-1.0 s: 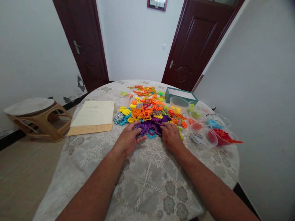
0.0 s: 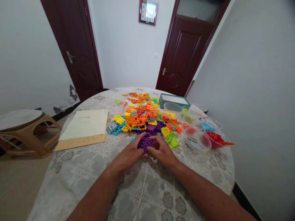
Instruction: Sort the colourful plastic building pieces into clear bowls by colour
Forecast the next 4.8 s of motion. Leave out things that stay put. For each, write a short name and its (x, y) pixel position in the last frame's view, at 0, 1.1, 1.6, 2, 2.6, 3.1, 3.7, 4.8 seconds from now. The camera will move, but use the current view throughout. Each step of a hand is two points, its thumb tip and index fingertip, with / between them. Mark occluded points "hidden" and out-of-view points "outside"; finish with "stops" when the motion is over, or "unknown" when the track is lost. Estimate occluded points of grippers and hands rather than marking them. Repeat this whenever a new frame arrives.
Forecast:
first bunch of purple building pieces: (146, 144) hidden (171, 98) hidden hidden hidden hidden hidden
second bunch of purple building pieces: hidden (157, 137) (157, 137) (157, 137) (157, 137) (148, 138) (147, 140) (139, 140)
left hand: (146, 152)/(147, 133) (141, 138)/(141, 135) (140, 138)/(141, 137) (137, 137)/(139, 135) (138, 142)/(141, 138) (138, 143)/(141, 139) (140, 147)/(142, 137) (146, 146)/(147, 136)

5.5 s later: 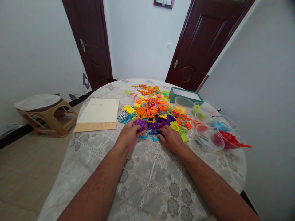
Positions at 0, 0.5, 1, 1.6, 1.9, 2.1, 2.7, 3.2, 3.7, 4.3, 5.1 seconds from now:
second bunch of purple building pieces: (141, 126) (143, 127) (148, 129) (146, 127) (146, 128) (146, 128) (156, 132) (176, 115) hidden hidden hidden
left hand: (142, 126)/(142, 120) (142, 128)/(143, 122) (150, 134)/(151, 125) (146, 132)/(147, 123) (147, 133)/(147, 122) (148, 133)/(148, 122) (153, 140)/(155, 123) (153, 131)/(152, 125) (148, 127)/(148, 125) (142, 134)/(144, 127) (145, 136)/(143, 127)
right hand: (159, 135)/(157, 132) (162, 134)/(159, 132) (161, 131)/(158, 127) (164, 135)/(165, 127) (164, 135)/(164, 130) (162, 131)/(162, 130) (153, 136)/(153, 127) (172, 116)/(172, 113) unknown

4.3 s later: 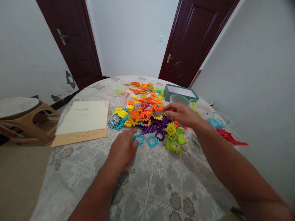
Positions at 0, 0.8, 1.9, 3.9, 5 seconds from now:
blue square frame piece: (138, 139) (140, 139) (150, 140) hidden hidden
bunch of lime green building pieces: (175, 144) (175, 144) (175, 144) (175, 144) (163, 141)
left hand: (137, 141)/(139, 133) (140, 143)/(138, 132) (159, 144)/(152, 137) (157, 145)/(154, 144) (154, 150)/(155, 144)
right hand: (166, 112)/(163, 110) (156, 145)/(155, 139) (153, 144)/(152, 142) unknown

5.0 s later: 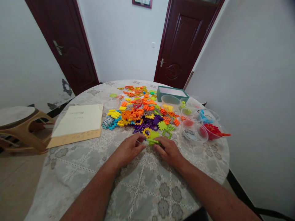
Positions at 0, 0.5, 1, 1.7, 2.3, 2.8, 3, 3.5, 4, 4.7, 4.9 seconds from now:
bunch of lime green building pieces: (153, 138) (151, 140) (150, 143) (143, 137) (135, 133) (147, 139) (148, 139) (148, 143) (142, 138) (136, 134) (135, 134)
left hand: (144, 146)/(146, 141) (150, 148)/(150, 145) (147, 142)/(145, 143) (140, 140)/(137, 131) (140, 137)/(136, 126) (147, 144)/(145, 131) (147, 144)/(146, 131) (149, 149)/(149, 133) (144, 143)/(145, 131) (137, 138)/(136, 127) (137, 138)/(136, 127)
right hand: (155, 145)/(152, 143) (152, 147)/(151, 147) (154, 146)/(153, 145) (154, 145)/(153, 138) (163, 138)/(163, 134) (155, 146)/(154, 139) (155, 146)/(155, 145) (154, 148)/(155, 148) (155, 144)/(155, 140) (164, 139)/(164, 144) (174, 132)/(172, 136)

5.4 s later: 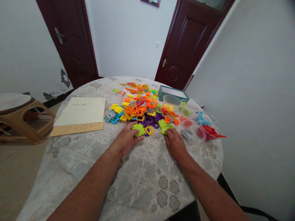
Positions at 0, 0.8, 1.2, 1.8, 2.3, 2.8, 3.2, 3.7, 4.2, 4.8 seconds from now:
bunch of lime green building pieces: (138, 129) (139, 131) (142, 135) (141, 131) (140, 131) (139, 130) (139, 130) (139, 130) (141, 132) (143, 131)
right hand: (167, 136)/(164, 133) (164, 135)/(164, 132) (148, 136)/(146, 132) (154, 129)/(153, 125) (152, 130)/(150, 128) (168, 129)/(168, 125) (167, 132)/(167, 131) (160, 128)/(160, 128) (159, 129)/(157, 127) (157, 133)/(154, 131)

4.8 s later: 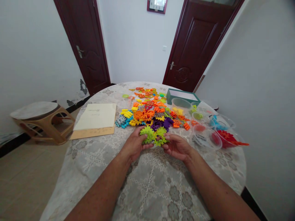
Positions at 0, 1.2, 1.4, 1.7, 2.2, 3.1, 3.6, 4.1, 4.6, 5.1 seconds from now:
left hand: (150, 136)/(148, 127) (149, 134)/(148, 128) (150, 136)/(150, 130) (151, 133)/(151, 131) (151, 144)/(153, 130) (150, 139)/(149, 128) (150, 145)/(150, 128) (149, 144)/(150, 128) (155, 139)/(154, 127) (157, 136)/(158, 127)
right hand: (166, 139)/(163, 136) (162, 134)/(160, 134) (161, 134)/(159, 134) (156, 138)/(158, 141) (156, 138)/(159, 142) (152, 143)/(156, 144) (155, 142)/(160, 146) (154, 143)/(155, 150) (154, 140)/(159, 125) (152, 141)/(155, 129)

